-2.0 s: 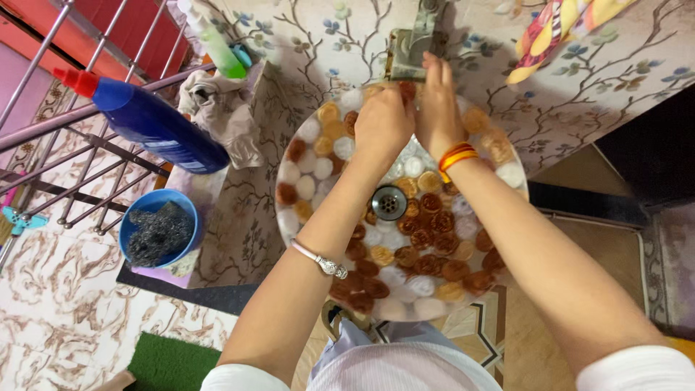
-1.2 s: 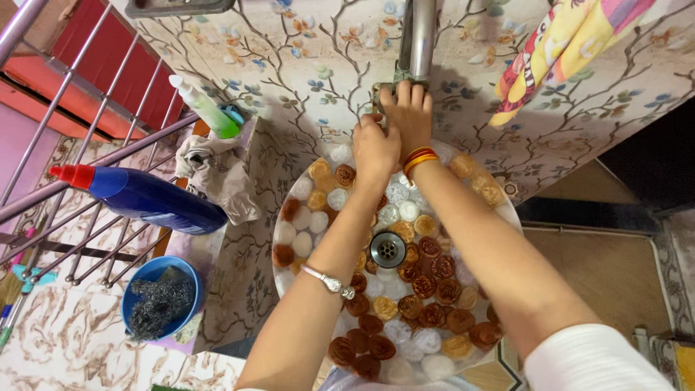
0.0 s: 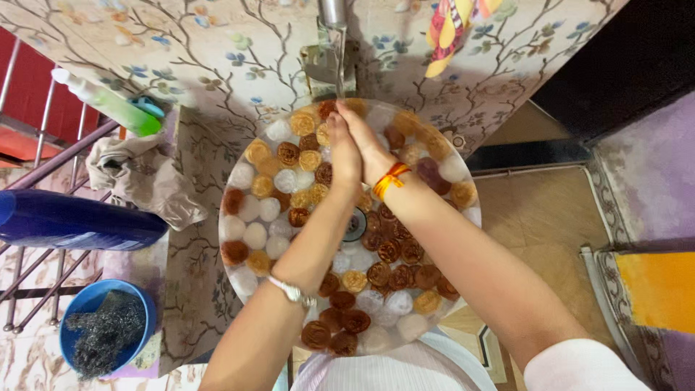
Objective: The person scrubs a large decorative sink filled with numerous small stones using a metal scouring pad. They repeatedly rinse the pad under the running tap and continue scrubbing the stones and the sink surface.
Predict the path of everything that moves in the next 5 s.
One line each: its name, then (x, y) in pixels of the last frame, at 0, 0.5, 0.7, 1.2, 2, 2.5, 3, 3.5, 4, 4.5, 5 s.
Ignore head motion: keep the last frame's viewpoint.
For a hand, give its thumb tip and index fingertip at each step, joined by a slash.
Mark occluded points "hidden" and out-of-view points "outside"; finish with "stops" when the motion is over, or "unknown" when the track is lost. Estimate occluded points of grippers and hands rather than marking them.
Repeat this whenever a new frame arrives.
metal tap handle: (324, 67) (324, 67) (324, 67) (324, 67) (324, 67) (324, 67) (324, 67) (336, 80) (327, 89) (342, 78) (342, 78)
left hand: (338, 119)/(335, 114) (363, 110)/(352, 102) (347, 93)/(354, 97) (326, 76)/(355, 75) (251, 200)/(230, 175) (265, 173)/(262, 163) (337, 137)/(353, 143) (371, 126)/(381, 129) (363, 121)/(367, 125) (347, 173)/(332, 164) (362, 168)/(355, 159)
right hand: (338, 99)/(324, 113) (371, 95)/(355, 107) (370, 96)/(358, 96) (366, 72)/(358, 79) (324, 172)/(313, 134) (349, 176)/(340, 138) (346, 118)/(348, 134) (326, 93)/(370, 89) (338, 74)/(344, 92) (366, 169)/(358, 157) (371, 172)/(374, 155)

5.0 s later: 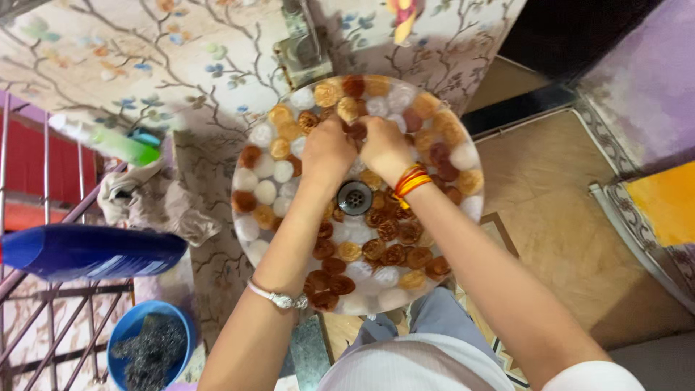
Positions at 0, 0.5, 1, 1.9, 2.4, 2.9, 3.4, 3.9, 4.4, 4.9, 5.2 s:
left hand: (349, 136)/(340, 129) (350, 142)/(349, 137) (540, 158)/(541, 150) outside outside outside (667, 138)/(656, 136) (597, 198)/(585, 195) (552, 243)/(540, 242) (506, 269)/(499, 270) (489, 281)/(481, 280)
right hand: (359, 139)/(358, 123) (358, 152)/(362, 141) (544, 168)/(549, 160) outside outside outside (679, 140)/(668, 134) (617, 194)/(611, 190) (559, 239)/(551, 232) (514, 261)/(505, 259) (493, 275)/(486, 271)

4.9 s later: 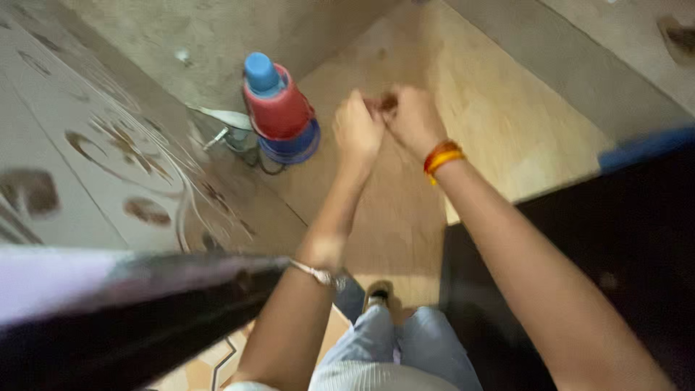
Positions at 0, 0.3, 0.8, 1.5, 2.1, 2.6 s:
light blue plastic mug: (262, 73) (262, 73) (262, 73) (296, 86) (325, 64) (319, 59)
left hand: (374, 116)/(371, 114) (356, 120)/(353, 116) (340, 123)/(333, 117) (348, 130)/(339, 107) (353, 131)/(338, 73) (352, 120)/(328, 71)
right hand: (387, 118)/(385, 112) (366, 124)/(367, 118) (346, 120)/(346, 110) (352, 135)/(348, 100) (356, 129)/(344, 77) (353, 119)/(335, 66)

